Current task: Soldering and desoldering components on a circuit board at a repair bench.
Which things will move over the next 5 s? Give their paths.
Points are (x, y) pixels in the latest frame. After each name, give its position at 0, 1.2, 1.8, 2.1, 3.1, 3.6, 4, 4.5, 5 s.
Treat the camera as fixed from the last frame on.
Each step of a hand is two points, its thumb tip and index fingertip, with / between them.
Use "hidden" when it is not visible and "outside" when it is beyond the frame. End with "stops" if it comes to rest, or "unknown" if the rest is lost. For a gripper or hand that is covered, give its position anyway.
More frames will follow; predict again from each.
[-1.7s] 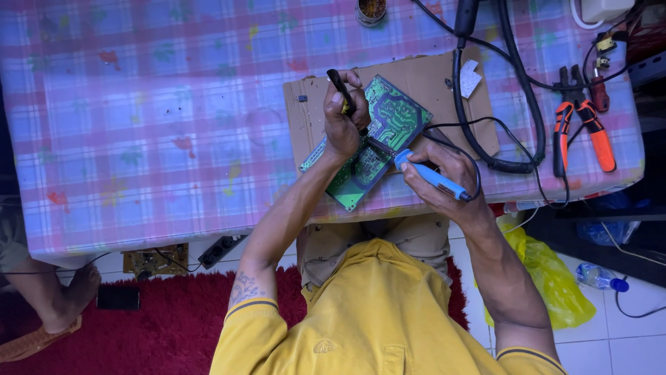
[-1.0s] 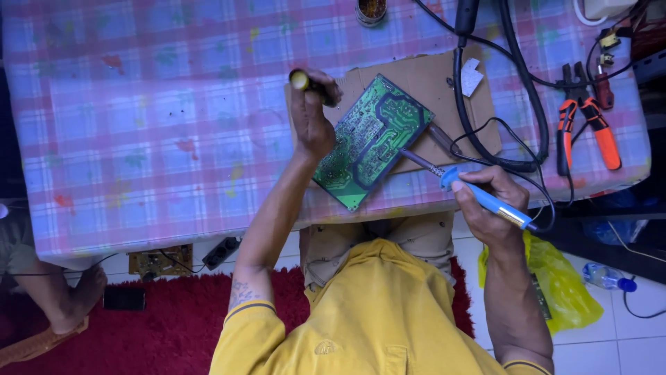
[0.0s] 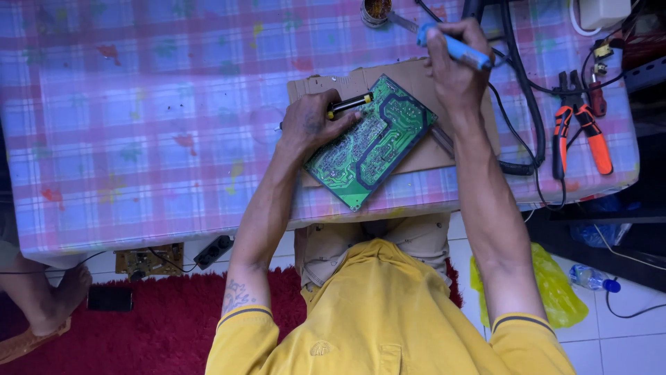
blue soldering iron: (435, 40) (444, 179) (429, 183) (426, 179) (425, 155) stops
left hand: (359, 113)/(336, 110) (361, 132)/(342, 123) (353, 129)/(340, 124) (354, 129)/(341, 122) (356, 128)/(341, 122) (357, 127)/(341, 123) (358, 126)/(341, 122) (360, 103)/(336, 104) (333, 129)/(350, 116)
right hand: (432, 30)/(438, 32) (445, 175)/(448, 174) (427, 181)/(430, 177) (416, 182)/(422, 175) (418, 159)/(421, 151) (413, 163)/(414, 157) (413, 156)/(413, 150) stops

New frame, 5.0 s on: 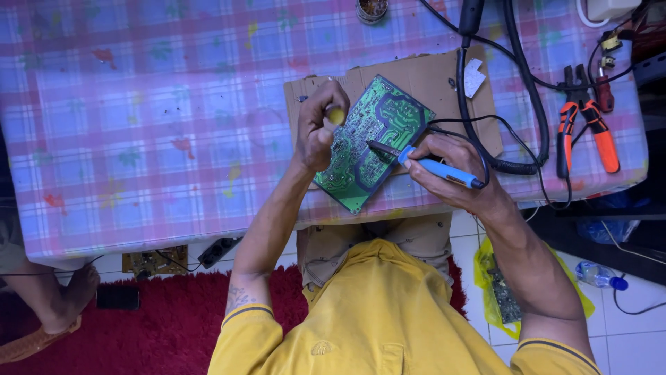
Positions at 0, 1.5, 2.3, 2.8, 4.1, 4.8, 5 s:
green and brown circuit board: (367, 143) (367, 143) (367, 143) (372, 147) (353, 114) stops
blue soldering iron: (417, 160) (422, 177) (509, 190) (489, 195) (414, 186) (412, 163) (409, 157)
black and yellow desoldering pump: (334, 115) (362, 131) (334, 105) (323, 95) (317, 87) (318, 113) (322, 110)
left hand: (326, 135)/(345, 120) (350, 132)/(377, 119) (341, 110)/(336, 84) (392, 168)/(354, 97) (320, 88)/(334, 77) (290, 121)/(335, 126) (301, 105)/(334, 124)
right hand: (409, 159)/(406, 153) (409, 178)/(414, 172) (526, 192)/(519, 187) (498, 194)/(497, 187) (410, 191)/(414, 182) (404, 165)/(408, 155) (402, 156)/(404, 149)

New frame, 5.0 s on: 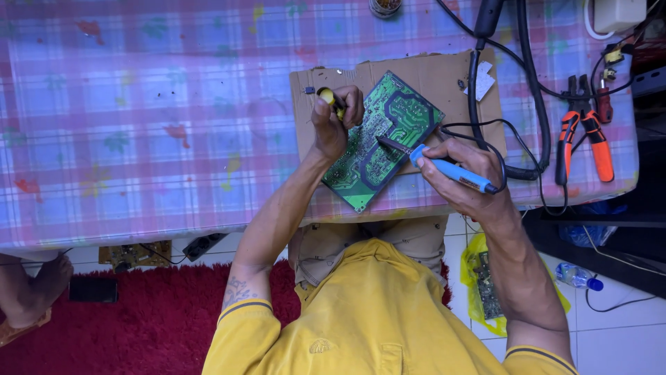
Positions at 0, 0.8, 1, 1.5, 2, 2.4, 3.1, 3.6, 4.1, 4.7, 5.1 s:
blue soldering iron: (429, 160) (429, 153) (405, 162) (473, 96) outside outside (439, 128) (436, 127) (432, 130) (422, 144) (428, 132)
black and yellow desoldering pump: (335, 105) (353, 101) (343, 98) (320, 89) (324, 73) (321, 71) (320, 74) (322, 77) stops
left hand: (316, 99)/(346, 120) (348, 92)/(364, 83) (334, 88)/(350, 77) (296, 82)/(325, 72) (327, 69)/(337, 64) (323, 67)/(337, 63) (323, 70)/(338, 68) (324, 73)/(340, 70) stops
right hand: (422, 159)/(423, 151) (421, 151)/(428, 147) (401, 169)/(394, 165) (471, 98)/(478, 85) outside outside/(441, 7) (440, 125)/(440, 124) (438, 124)/(438, 122) (431, 127)/(431, 127) (418, 147)/(420, 145) (426, 128)/(426, 129)

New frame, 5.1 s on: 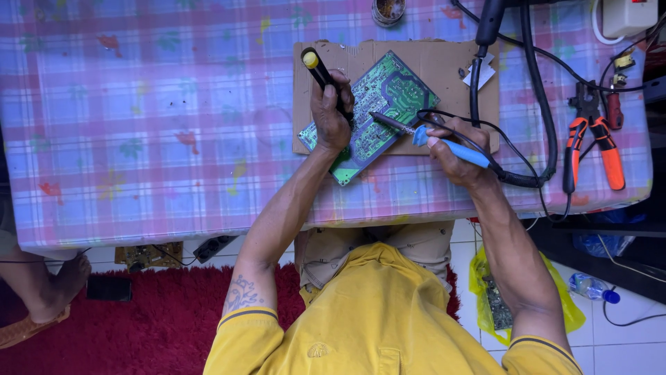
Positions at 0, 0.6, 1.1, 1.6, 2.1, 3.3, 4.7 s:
blue soldering iron: (429, 140) (425, 156) (423, 157) (424, 156) (424, 158) stops
black and yellow desoldering pump: (329, 87) (329, 91) (329, 107) (340, 93) (365, 86) (336, 97) (370, 86)
left hand: (328, 85)/(346, 79) (325, 88)/(342, 82) (301, 117)/(341, 106) (316, 75)/(341, 93) (339, 72)/(352, 71) (322, 78)/(322, 57) (363, 76)/(367, 61)
right hand: (426, 136)/(427, 137) (419, 159)/(422, 160) (418, 161)/(421, 162) (420, 159)/(423, 162) (421, 161)/(425, 160) (418, 165)/(423, 156) (417, 167)/(417, 160)

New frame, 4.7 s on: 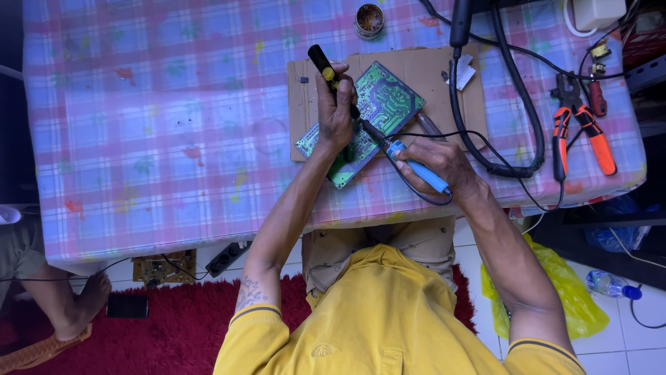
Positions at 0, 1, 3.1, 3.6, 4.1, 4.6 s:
green and brown circuit board: (360, 124) (360, 124) (300, 176) (298, 147) (301, 102) (326, 108)
blue soldering iron: (405, 157) (563, 178) hidden hidden hidden hidden
black and yellow desoldering pump: (334, 83) (278, 98) (303, 137) (303, 137) hidden hidden
red-handled screwdriver: (427, 124) (427, 124) (427, 124) (427, 124) (410, 118) (372, 149)
left hand: (344, 82)/(347, 69) (255, 81)/(276, 85) (332, 205)/(277, 157) (322, 182)/(275, 122) (262, 127)/(341, 79) (292, 130)/(358, 85)
right hand: (401, 162)/(401, 156) (586, 187)/(563, 182) unknown

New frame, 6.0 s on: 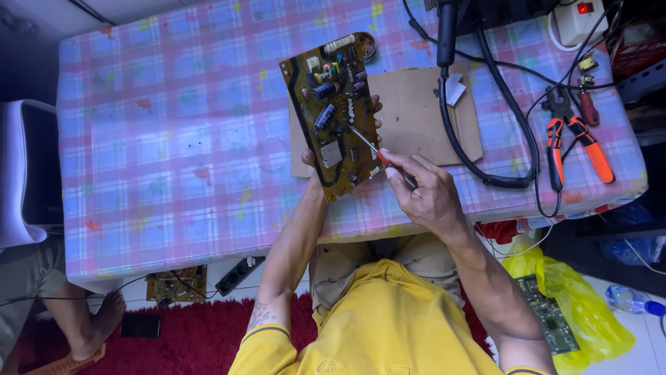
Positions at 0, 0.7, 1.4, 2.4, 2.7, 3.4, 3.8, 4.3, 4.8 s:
red-handled screwdriver: (383, 158) (395, 151) (412, 150) (408, 151) (399, 149) (412, 159) (403, 152) (382, 157) (385, 151)
left hand: (312, 166)/(356, 99) (323, 169)/(362, 94) (311, 167)/(361, 91) (309, 172)/(375, 98) (303, 167)/(370, 97) (294, 159)/(364, 93) (299, 158)/(370, 96) (294, 154)/(368, 93) (307, 161)/(366, 96)
right hand: (387, 169)/(378, 154) (389, 163)/(379, 148) (404, 161)/(392, 150) (397, 170)/(387, 157) (396, 171)/(387, 157) (401, 167)/(390, 155) (396, 171)/(386, 161) (382, 173)/(377, 158) (377, 165)/(376, 151)

